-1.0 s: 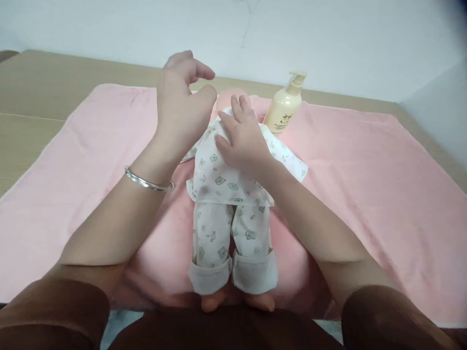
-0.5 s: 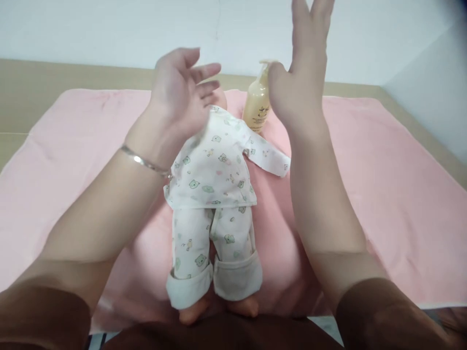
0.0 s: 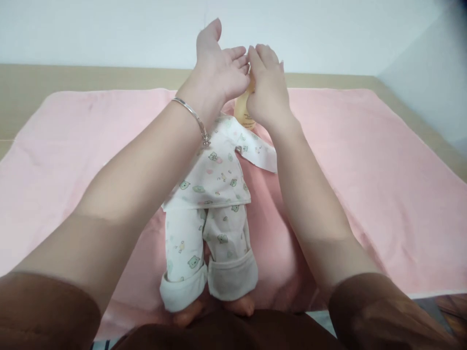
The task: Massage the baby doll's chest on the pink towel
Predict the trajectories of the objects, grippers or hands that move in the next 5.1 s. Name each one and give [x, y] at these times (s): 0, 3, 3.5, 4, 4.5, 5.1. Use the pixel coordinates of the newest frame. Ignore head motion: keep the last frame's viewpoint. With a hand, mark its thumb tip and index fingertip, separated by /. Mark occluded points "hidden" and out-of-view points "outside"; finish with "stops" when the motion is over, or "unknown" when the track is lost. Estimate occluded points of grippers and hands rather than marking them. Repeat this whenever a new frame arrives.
right hand: [244, 94]/[236, 56] [53, 292]/outside [29, 257]/[37, 155] [139, 155]/[146, 164] [194, 127]/[193, 116] [201, 124]/[205, 112]

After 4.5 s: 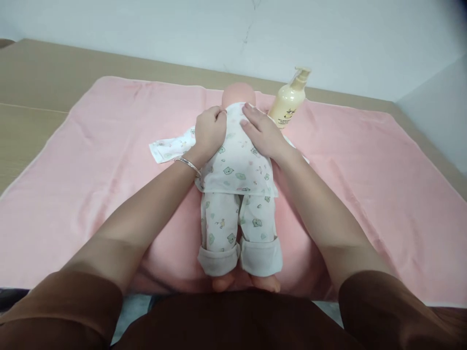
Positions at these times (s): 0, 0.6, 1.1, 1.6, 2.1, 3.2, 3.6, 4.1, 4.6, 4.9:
left hand: [222, 113]/[229, 119] [219, 115]/[228, 120] [220, 114]/[227, 120] [220, 115]/[228, 120] [220, 116]/[228, 119] [231, 116]/[230, 121] [234, 126]/[232, 128] [231, 120]/[229, 126] [233, 121]/[230, 126] [236, 130]/[228, 127]
right hand: [237, 121]/[233, 112] [243, 119]/[243, 110] [234, 132]/[226, 119] [228, 146]/[222, 126] [227, 150]/[221, 130] [241, 128]/[244, 127] [242, 119]/[242, 124] [240, 123]/[244, 129] [241, 130]/[240, 131] [244, 122]/[243, 120]

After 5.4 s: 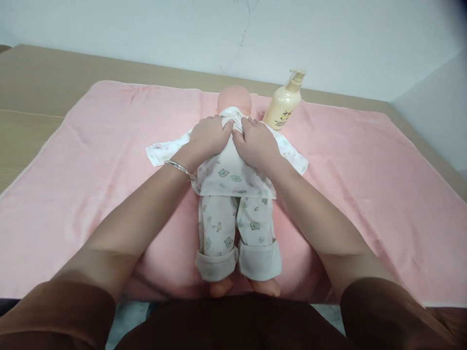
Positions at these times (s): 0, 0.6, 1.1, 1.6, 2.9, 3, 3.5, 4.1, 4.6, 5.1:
right hand: [236, 130]/[237, 128] [236, 129]/[237, 129] [239, 117]/[236, 124] [238, 124]/[238, 128] [236, 123]/[236, 122] [236, 122]/[236, 122] [236, 128]/[236, 131] [238, 126]/[237, 119] [237, 125]/[236, 117] [236, 125]/[240, 127]

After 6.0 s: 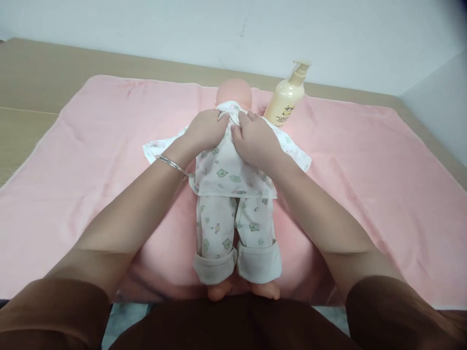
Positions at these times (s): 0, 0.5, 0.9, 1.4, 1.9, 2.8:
left hand: [226, 115]/[223, 131] [226, 119]/[226, 132] [228, 114]/[228, 125] [225, 115]/[225, 125] [211, 101]/[220, 126] [216, 107]/[217, 126]
right hand: [235, 126]/[235, 122] [236, 120]/[236, 123] [234, 121]/[233, 120] [236, 121]/[235, 122] [232, 127]/[223, 118] [227, 125]/[222, 105]

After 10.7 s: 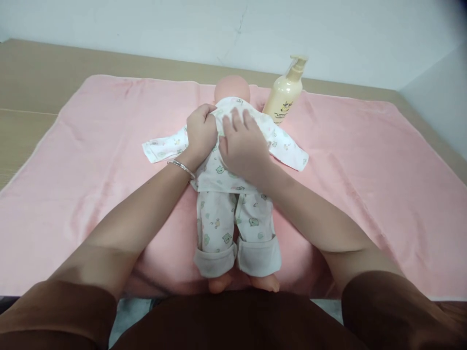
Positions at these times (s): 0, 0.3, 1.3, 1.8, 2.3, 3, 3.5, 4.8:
left hand: [212, 116]/[219, 117] [209, 119]/[220, 115] [210, 118]/[222, 116] [220, 110]/[224, 121] [225, 112]/[220, 123] [224, 116]/[222, 124] [229, 125]/[228, 128] [228, 116]/[228, 121]
right hand: [220, 135]/[220, 117] [220, 134]/[212, 115] [230, 120]/[231, 105] [233, 125]/[236, 118] [231, 120]/[236, 123] [227, 117]/[236, 123] [233, 111]/[238, 120] [236, 115]/[234, 116]

